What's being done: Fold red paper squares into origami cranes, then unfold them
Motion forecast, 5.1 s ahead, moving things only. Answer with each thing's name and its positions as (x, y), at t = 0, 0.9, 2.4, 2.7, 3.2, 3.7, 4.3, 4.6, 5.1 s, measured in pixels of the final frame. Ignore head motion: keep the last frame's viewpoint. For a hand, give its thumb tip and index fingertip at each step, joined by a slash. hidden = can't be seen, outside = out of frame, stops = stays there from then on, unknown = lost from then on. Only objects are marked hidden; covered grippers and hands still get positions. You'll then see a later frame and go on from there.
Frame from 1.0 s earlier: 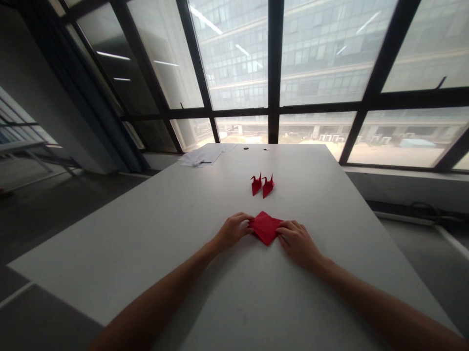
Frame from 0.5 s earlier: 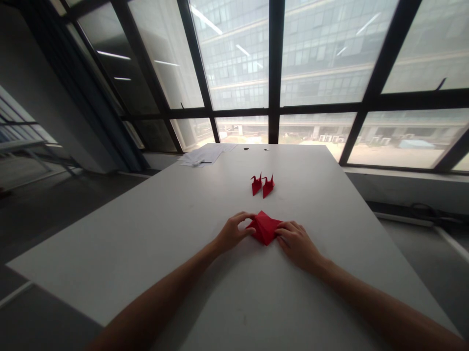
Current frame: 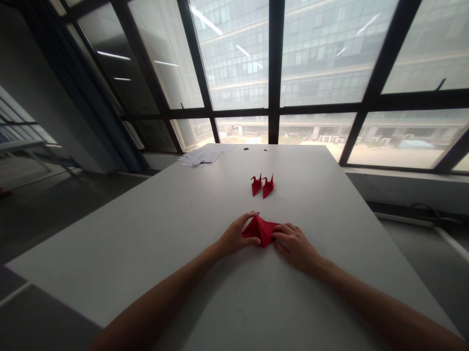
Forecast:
red origami paper sheet: (262, 230) (262, 233) (267, 231) (268, 230) (268, 229) (267, 226) (271, 233) (277, 246) (276, 247)
left hand: (261, 243)/(259, 215) (252, 226)/(253, 229) (266, 248)/(267, 240) (263, 238)/(264, 241) (261, 237)/(267, 235) (257, 250)/(256, 225) (263, 245)/(270, 238) (265, 250)/(268, 245) (267, 249)/(270, 244)
right hand: (277, 243)/(269, 239) (277, 242)/(270, 239) (273, 243)/(271, 246) (275, 240)/(274, 242) (274, 242)/(268, 240) (275, 241)/(269, 237) (282, 231)/(276, 225) (285, 228)/(282, 223) (281, 234)/(273, 227)

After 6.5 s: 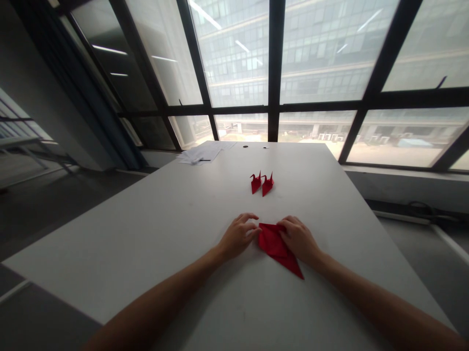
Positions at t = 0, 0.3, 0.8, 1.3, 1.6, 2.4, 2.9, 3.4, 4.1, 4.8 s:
red origami paper sheet: (277, 245) (278, 244) (277, 240) (273, 237) (269, 238) (266, 239) (268, 244) (269, 245) (269, 249) (269, 258)
left hand: (261, 231)/(262, 231) (260, 229)/(257, 232) (263, 235)/(262, 226) (259, 231)/(257, 230) (254, 228)/(253, 227) (252, 225)/(254, 221) (253, 235)/(253, 236) (255, 234)/(253, 235) (258, 237)/(261, 236) (261, 236)/(260, 245)
right hand: (283, 230)/(276, 229) (285, 229)/(280, 231) (286, 222)/(285, 223) (286, 220)/(284, 221) (283, 223)/(281, 218) (283, 232)/(277, 214) (281, 231)/(275, 218) (282, 232)/(275, 217) (278, 229)/(273, 227) (277, 233)/(274, 238)

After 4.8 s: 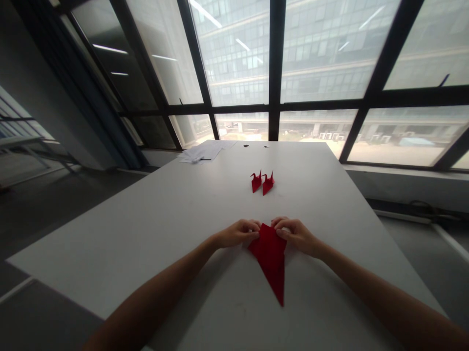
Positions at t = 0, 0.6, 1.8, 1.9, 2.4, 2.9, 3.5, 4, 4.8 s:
red origami paper sheet: (270, 255) (269, 258) (272, 269) (270, 262) (265, 230) (263, 233) (264, 232) (265, 231) (268, 228)
left hand: (262, 234)/(261, 243) (263, 236)/(264, 241) (260, 237)/(264, 237) (259, 232)/(261, 231) (254, 220)/(257, 215) (256, 251)/(261, 214) (256, 244)/(261, 216) (261, 236)/(263, 216) (268, 254)/(270, 233)
right hand: (277, 232)/(275, 236) (273, 234)/(271, 238) (273, 232)/(270, 230) (279, 224)/(276, 222) (275, 237)/(274, 228) (275, 238)/(273, 229) (274, 241)/(273, 229) (272, 244)/(272, 227) (272, 239)/(272, 229)

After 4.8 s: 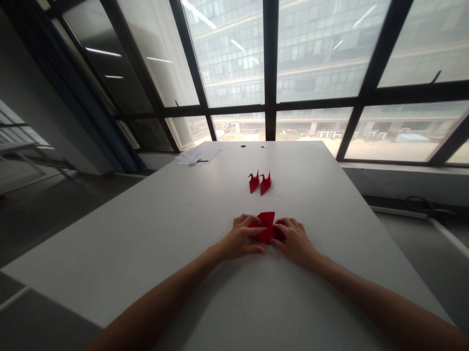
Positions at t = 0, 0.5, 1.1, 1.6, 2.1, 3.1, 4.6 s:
red origami paper sheet: (266, 228) (270, 226) (270, 230) (275, 225) (272, 226) (272, 229) (272, 238)
left hand: (267, 255)/(268, 233) (267, 239)/(269, 228) (260, 226)/(266, 223) (264, 237)/(273, 225) (267, 248)/(273, 224) (267, 254)/(275, 234) (263, 245)/(269, 233)
right hand: (271, 240)/(271, 229) (271, 235)/(271, 227) (274, 235)/(272, 229) (284, 225)/(295, 202) (271, 239)/(269, 220) (281, 231)/(277, 213) (281, 228)/(274, 225)

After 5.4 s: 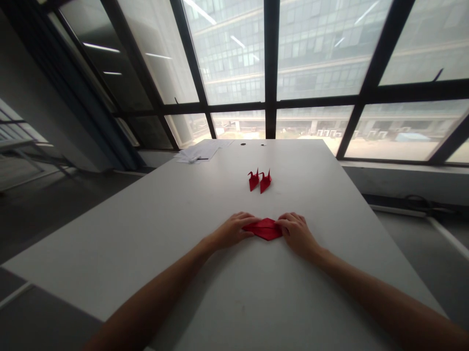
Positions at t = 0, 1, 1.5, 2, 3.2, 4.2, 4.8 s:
left hand: (255, 234)/(262, 222) (253, 223)/(258, 222) (264, 246)/(270, 221) (261, 242)/(269, 224) (256, 227)/(263, 226) unknown
right hand: (283, 226)/(273, 226) (274, 234)/(269, 229) (276, 233)/(265, 227) (283, 228)/(269, 220) (278, 227)/(272, 228) (269, 244)/(262, 221) (268, 245)/(268, 221)

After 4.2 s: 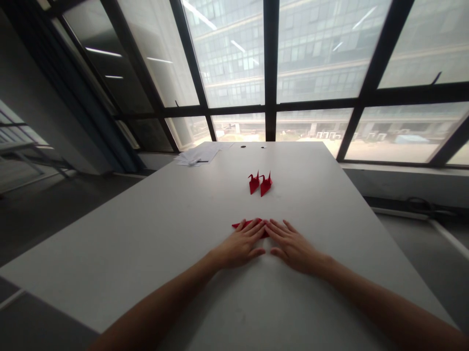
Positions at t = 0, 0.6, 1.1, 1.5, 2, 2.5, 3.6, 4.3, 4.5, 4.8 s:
red origami paper sheet: (262, 228) (262, 228) (260, 227) (259, 226) (262, 221) (268, 231) (274, 237) (270, 227) stops
right hand: (270, 250)/(263, 226) (270, 251)/(270, 225) (269, 251)/(269, 225) (276, 246)/(286, 223) (271, 249)/(267, 236) (279, 237)/(269, 232) (276, 233)/(277, 224) (276, 236)/(269, 234) (275, 236)/(267, 227) (270, 248)/(264, 226)

